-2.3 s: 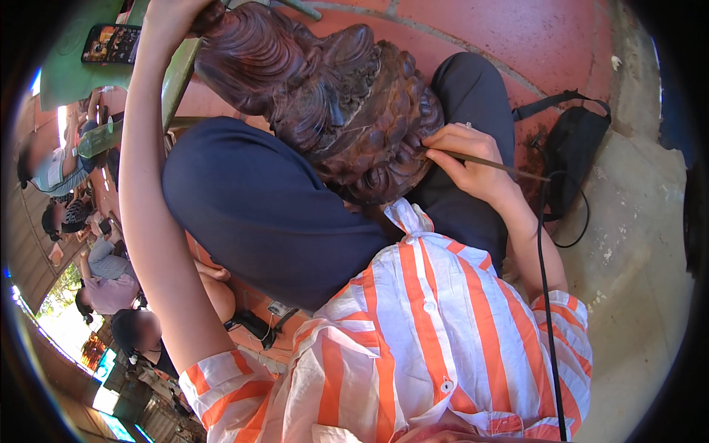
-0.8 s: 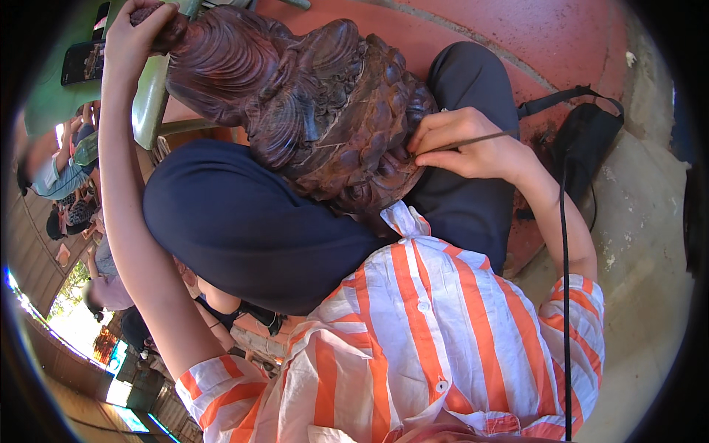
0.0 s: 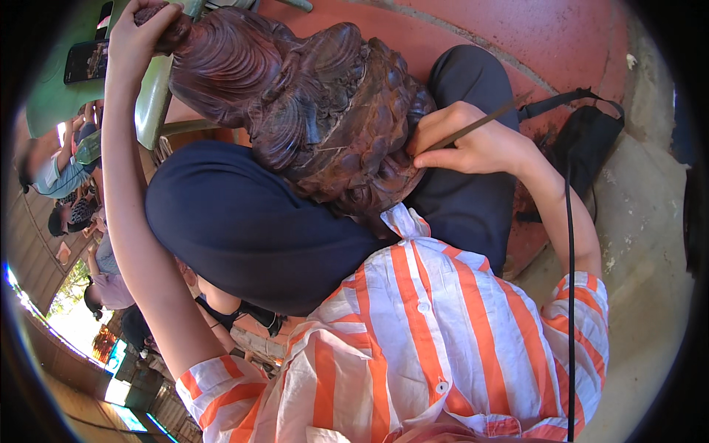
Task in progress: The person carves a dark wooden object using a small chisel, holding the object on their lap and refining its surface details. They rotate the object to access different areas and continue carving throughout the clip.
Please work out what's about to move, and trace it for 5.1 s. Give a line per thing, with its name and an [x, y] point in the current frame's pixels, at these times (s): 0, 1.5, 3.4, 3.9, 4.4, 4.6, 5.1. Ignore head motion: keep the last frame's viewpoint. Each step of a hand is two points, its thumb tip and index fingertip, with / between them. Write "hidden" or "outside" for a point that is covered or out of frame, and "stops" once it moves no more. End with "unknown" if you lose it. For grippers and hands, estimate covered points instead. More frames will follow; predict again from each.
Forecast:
thin flat metal chisel: [468, 130] [468, 106] [487, 184] [487, 190] [477, 210] [473, 191] [483, 189]
right hand: [422, 161]/[422, 154] [419, 154]/[424, 149] [432, 163]/[434, 155] [431, 169]/[434, 161] [430, 174]/[433, 167] [430, 168]/[433, 163] [432, 165]/[435, 159]

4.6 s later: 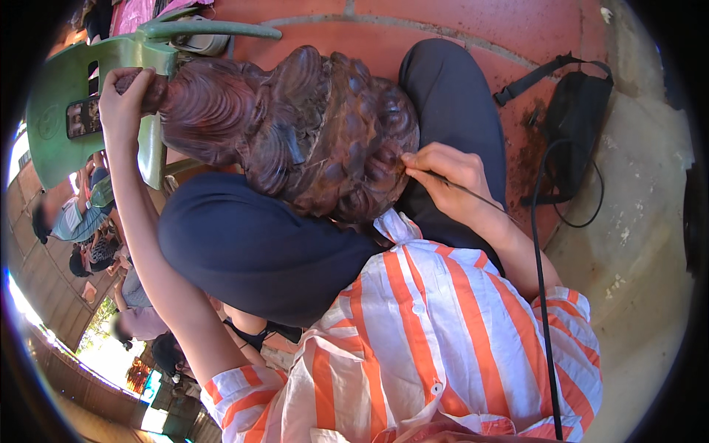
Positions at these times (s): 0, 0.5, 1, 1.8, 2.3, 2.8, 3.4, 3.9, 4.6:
dark carved wooden statue: [290, 125] [291, 125] [290, 125] [289, 124] [291, 125] [291, 117] [285, 119] [280, 114] [271, 120]
thin flat metal chisel: [456, 186] [467, 182] [466, 185] [457, 203] [449, 209] [510, 145] [504, 122] stops
left hand: [147, 69]/[138, 72] [149, 70]/[139, 74] [147, 72]/[139, 76] [148, 71]/[139, 76] [153, 68]/[143, 74] [158, 80]/[149, 84] [157, 94]/[149, 99] [152, 93]/[144, 97] [147, 117]/[143, 121]
right hand: [410, 171]/[411, 165] [412, 167]/[413, 161] [411, 167]/[414, 163] [408, 173]/[409, 166] [412, 176]/[406, 168] [466, 117]/[461, 115] [464, 97]/[458, 102] [466, 92]/[457, 100] [480, 94]/[463, 98]

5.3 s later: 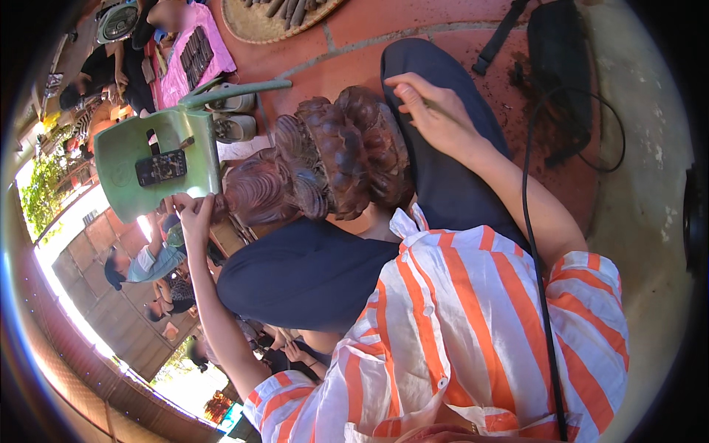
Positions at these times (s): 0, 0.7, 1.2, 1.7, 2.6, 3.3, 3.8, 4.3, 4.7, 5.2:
dark carved wooden statue: [316, 164] [343, 209] [350, 222] [348, 165] [352, 173] [342, 171] [325, 172] stops
thin flat metal chisel: [436, 107] [382, 131] [369, 162] [356, 75] [368, 84] [376, 65] [340, 117] [331, 121] [338, 106] [336, 122]
left hand: [210, 195]/[210, 203] [317, 291]/[313, 287] [363, 291]/[362, 288] [401, 239]/[395, 251] [402, 243]/[390, 243] [305, 195]/[268, 138] [319, 187]/[284, 135] stops
right hand: [400, 87]/[393, 88] [348, 122]/[350, 133] [332, 149]/[340, 155] [310, 68]/[316, 75] [319, 78]/[327, 85] [333, 57]/[329, 52] [313, 137]/[324, 134] [315, 149]/[319, 140] [324, 139]/[327, 131] [321, 146]/[324, 137]

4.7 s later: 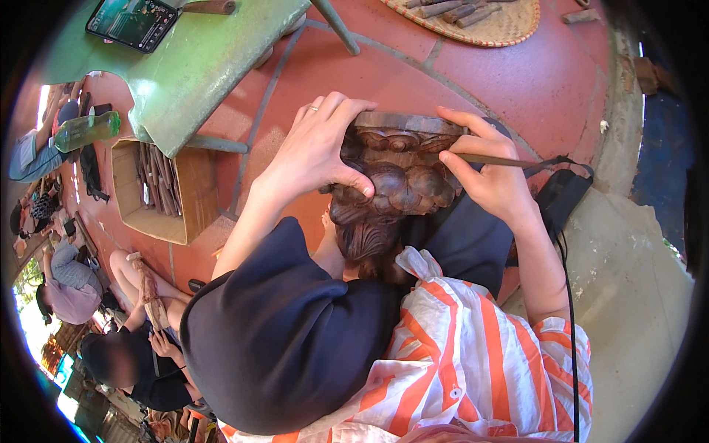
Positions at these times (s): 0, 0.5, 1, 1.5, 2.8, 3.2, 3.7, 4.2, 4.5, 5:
dark carved wooden statue: [392, 188] [391, 188] [392, 187] [388, 188] [367, 272] [385, 193] [392, 194] [394, 196] [396, 194] [403, 177]
thin flat metal chisel: [496, 161] [479, 168] [486, 155] [485, 154] [459, 94] [469, 49] [568, 61] [587, 127] [590, 134] [589, 119]
left hand: [363, 189]/[371, 105] [362, 189]/[370, 106] [365, 191]/[372, 105] [370, 189]/[373, 103] [458, 258]/[468, 52] [454, 154]/[453, 80] [517, 82]/[490, 45] [497, 99]/[469, 60] [507, 104]/[483, 63] [510, 103]/[488, 59]
right hand: [443, 165]/[448, 158] [433, 167]/[440, 160] [434, 163]/[440, 155] [437, 160]/[443, 152] [434, 117]/[439, 108] [441, 87]/[438, 72] [523, 43]/[502, 23] [555, 93]/[530, 82] [564, 101]/[541, 87] [547, 77]/[534, 60]

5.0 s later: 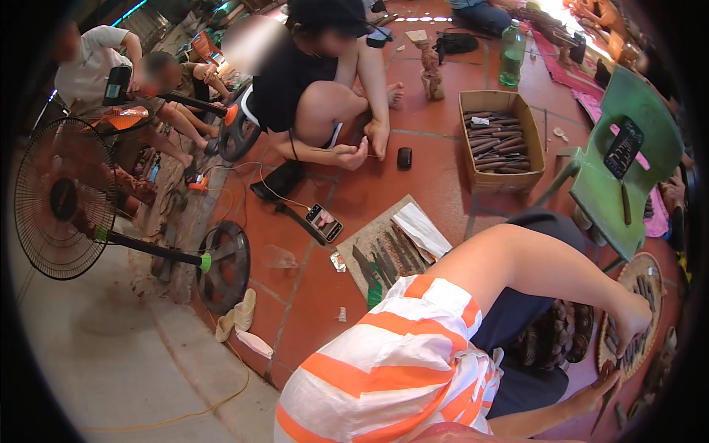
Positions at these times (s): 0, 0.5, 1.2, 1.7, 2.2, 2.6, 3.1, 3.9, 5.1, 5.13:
left hand: [612, 358]/[621, 343] [608, 363]/[617, 343] [618, 355]/[626, 338] [624, 341]/[632, 323] [624, 337]/[634, 316] [626, 333]/[636, 311] [623, 328]/[631, 306] [623, 324]/[630, 304] [620, 329]/[626, 309] [619, 329]/[626, 309]
right hand: [617, 373]/[618, 367] [611, 375]/[614, 367] [617, 352]/[620, 344] [615, 338]/[617, 330] [615, 331]/[616, 325] stops

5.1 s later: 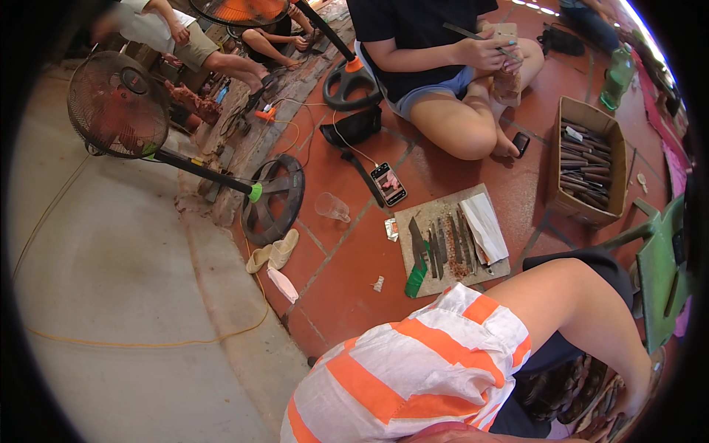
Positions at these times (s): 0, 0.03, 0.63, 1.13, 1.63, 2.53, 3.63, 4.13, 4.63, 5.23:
dark carved wooden statue: [561, 391] [560, 391] [560, 390] [559, 386] [565, 403] [559, 377] [545, 377] stops
left hand: [610, 414]/[625, 397] [610, 414]/[625, 396] [606, 417]/[621, 400] [597, 423]/[613, 406] [589, 440]/[606, 424] [588, 377]/[602, 368] [585, 426]/[593, 419] [582, 427]/[587, 424] [577, 426]/[581, 430] [574, 427]/[578, 433]
right hand: [607, 409]/[608, 404] [607, 409]/[608, 404] [606, 415]/[607, 410] [605, 427]/[605, 421] outside/[601, 439] [576, 438]/[573, 436] [570, 399]/[580, 395] [573, 401]/[580, 398] [569, 402]/[581, 398] [566, 404]/[578, 399]

